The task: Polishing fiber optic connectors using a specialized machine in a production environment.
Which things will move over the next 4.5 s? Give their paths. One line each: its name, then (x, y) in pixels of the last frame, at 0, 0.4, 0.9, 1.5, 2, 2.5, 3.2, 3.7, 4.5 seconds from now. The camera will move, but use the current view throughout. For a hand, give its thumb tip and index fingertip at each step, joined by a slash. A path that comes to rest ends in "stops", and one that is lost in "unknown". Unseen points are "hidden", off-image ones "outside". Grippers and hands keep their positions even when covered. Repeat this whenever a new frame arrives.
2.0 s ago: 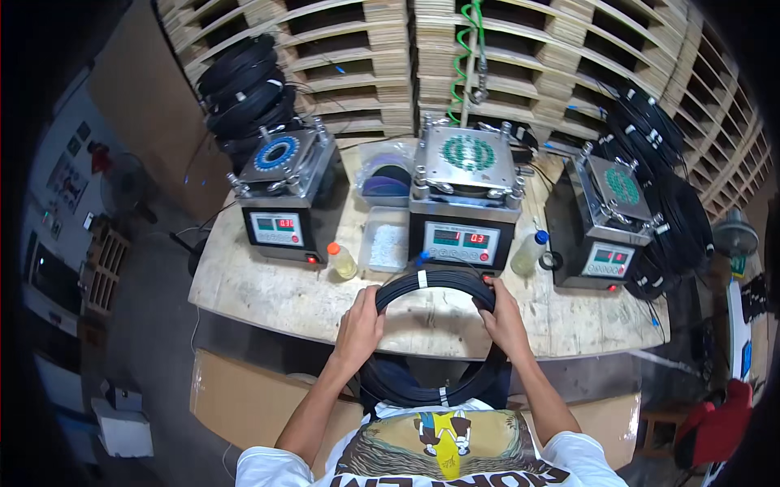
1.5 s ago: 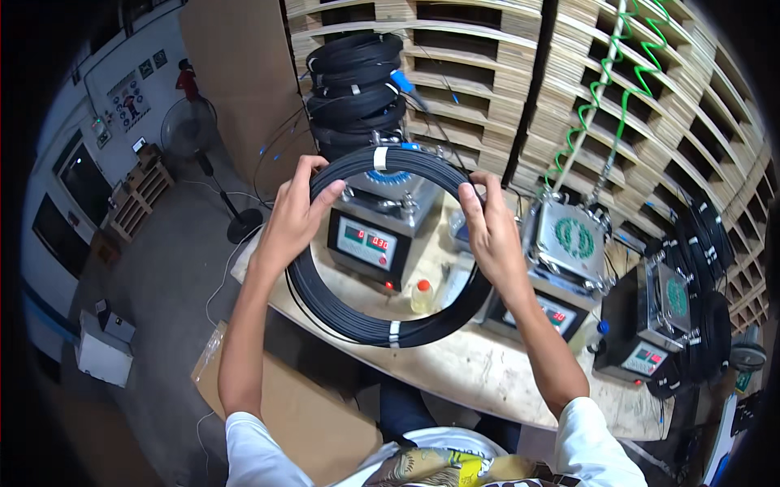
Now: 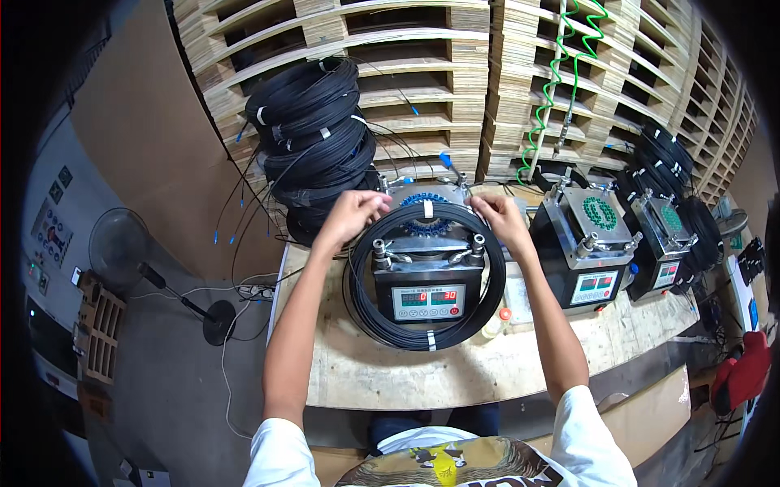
left hand: (381, 199)/(389, 198) (360, 162)/(370, 160) (405, 187)/(403, 183) (403, 193)/(401, 187) (416, 192)/(411, 185) (420, 190)/(419, 183) (423, 175)/(424, 182) (424, 178)/(428, 190) (431, 176)/(434, 190)
right hand: (475, 199)/(465, 201) (463, 166)/(461, 167) (444, 190)/(445, 183) (435, 194)/(436, 190) (438, 199)/(437, 192) (436, 199)/(438, 191) (449, 166)/(451, 181) (437, 163)/(439, 183) (474, 172)/(466, 178)

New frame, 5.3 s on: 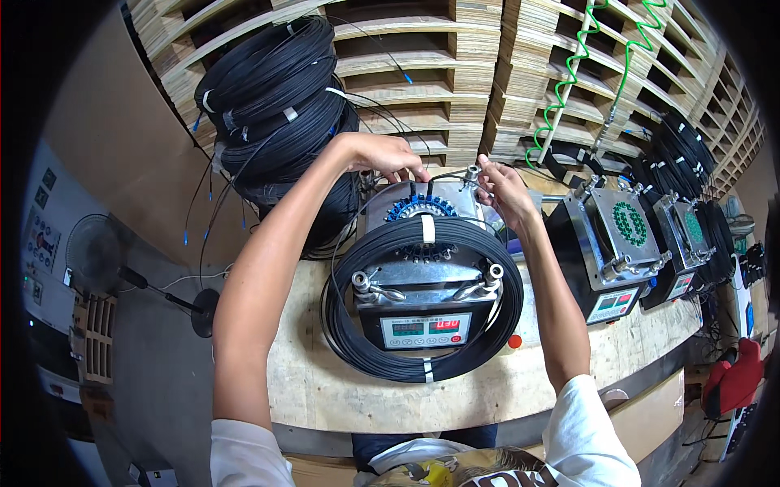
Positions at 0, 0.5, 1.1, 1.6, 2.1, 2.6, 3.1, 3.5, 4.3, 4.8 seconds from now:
metal clamp lever: (384, 292) (384, 292) (384, 292) (384, 292) (384, 292) (381, 299) (367, 290) (356, 291) (353, 291) (348, 286)
metal clamp lever: (473, 290) (473, 290) (473, 290) (473, 290) (473, 290) (473, 290) (469, 287) (467, 288) (466, 285) (488, 292)
metal clamp lever: hidden (375, 176) (351, 188) (349, 189) (349, 190) (349, 190) (349, 190) (349, 190) (349, 190) hidden
metal clamp lever: (462, 178) (466, 176) (466, 177) (469, 176) (476, 178) (496, 172) (482, 183) stops
left hand: (425, 168)/(428, 184) (395, 156)/(405, 166) (353, 164)/(357, 165) (354, 165)/(359, 167) (350, 169)/(344, 151) (408, 317)/(390, 301) (363, 305)/(367, 293) (353, 300)/(344, 299) (346, 300)/(342, 298) (343, 298)/(338, 294)
right hand: (479, 161)/(477, 174) (465, 199)/(492, 161) (464, 197)/(490, 162) (466, 196)/(483, 174) (461, 196)/(481, 173) (494, 180)/(507, 159) (477, 282)/(477, 267) (476, 283)/(474, 267) (476, 284)/(474, 267) (464, 300)/(485, 289)

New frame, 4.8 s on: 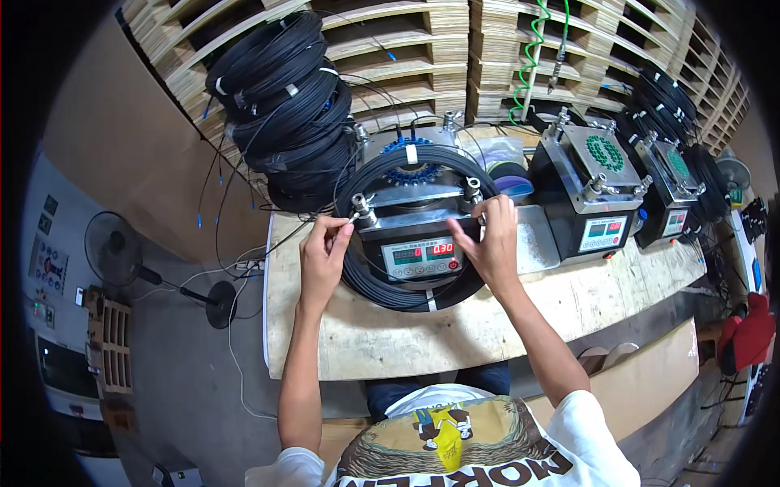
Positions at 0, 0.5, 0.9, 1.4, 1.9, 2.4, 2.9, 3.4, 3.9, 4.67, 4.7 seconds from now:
left hand: (349, 226)/(345, 225) (350, 225)/(347, 224) (352, 226)/(349, 225) (351, 226)/(348, 223) (350, 224)/(348, 223) (351, 226)/(348, 226) (348, 219)/(348, 218) (348, 219)/(347, 218) (345, 229)/(335, 216) (326, 219)/(340, 208) (326, 220)/(340, 209)
right hand: (456, 221)/(473, 209) (482, 211)/(487, 216) (497, 199)/(502, 213) (504, 195)/(512, 191) (494, 202)/(500, 194) (493, 209)/(504, 208) (451, 262)/(465, 244) (456, 262)/(467, 247) (501, 258)/(503, 248) (510, 179)/(489, 176) (509, 178)/(488, 176)

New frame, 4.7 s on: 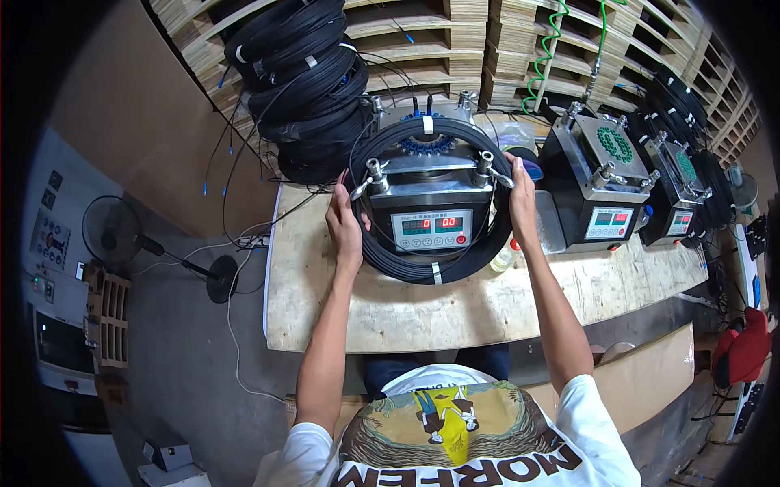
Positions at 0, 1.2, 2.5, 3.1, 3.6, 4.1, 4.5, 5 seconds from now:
left hand: (338, 186)/(352, 179) (342, 194)/(344, 190) (366, 100)/(365, 115) (353, 93)/(357, 101) (334, 100)/(347, 113) (345, 100)/(361, 123) (339, 103)/(357, 118) (338, 107)/(358, 122)
right hand: (521, 158)/(500, 156) (517, 163)/(514, 165) (470, 91)/(470, 99) (502, 89)/(499, 89) (495, 99)/(486, 95) (498, 101)/(487, 99) (501, 103)/(487, 100) (494, 99)/(478, 103)

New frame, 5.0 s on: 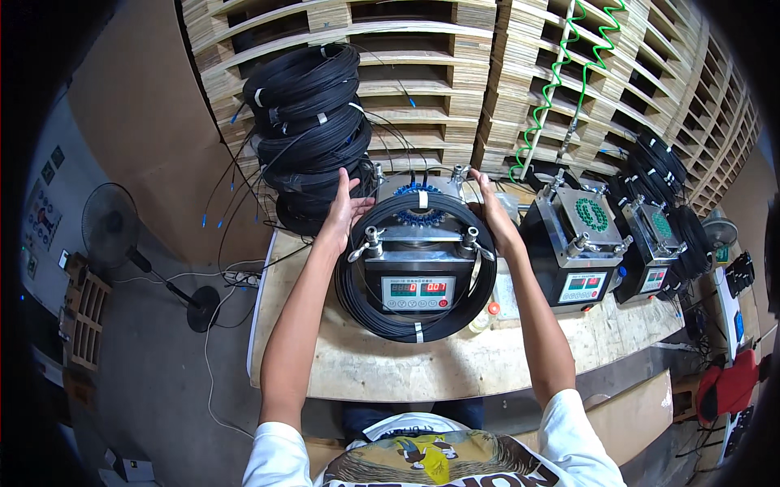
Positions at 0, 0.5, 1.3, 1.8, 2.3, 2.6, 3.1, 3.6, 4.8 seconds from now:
right hand: (485, 175)/(470, 175) (485, 177)/(472, 174) (495, 171)/(479, 173) (503, 173)/(489, 167) (495, 173)/(479, 168) stops

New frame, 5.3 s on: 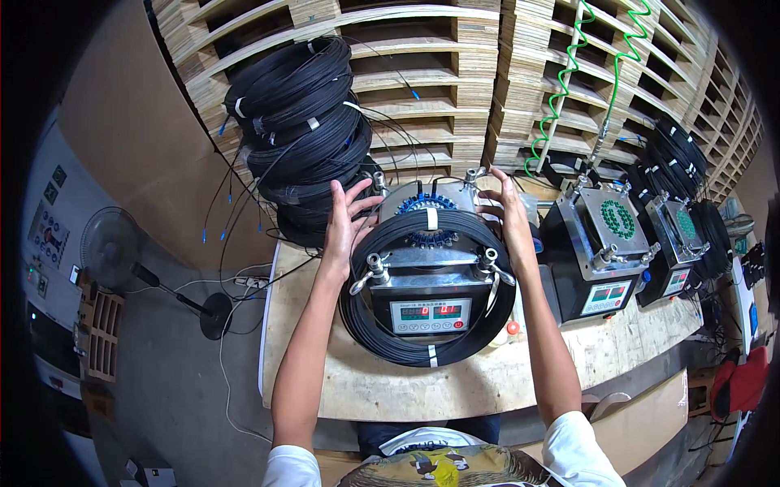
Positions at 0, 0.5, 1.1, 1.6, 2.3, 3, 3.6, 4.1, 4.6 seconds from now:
left hand: (329, 182)/(371, 184) (337, 182)/(374, 189) (342, 182)/(377, 190) (342, 182)/(375, 188) (345, 183)/(365, 186) (346, 183)/(362, 184) (340, 180)/(363, 180) (340, 183)/(369, 190) (348, 184)/(371, 189)

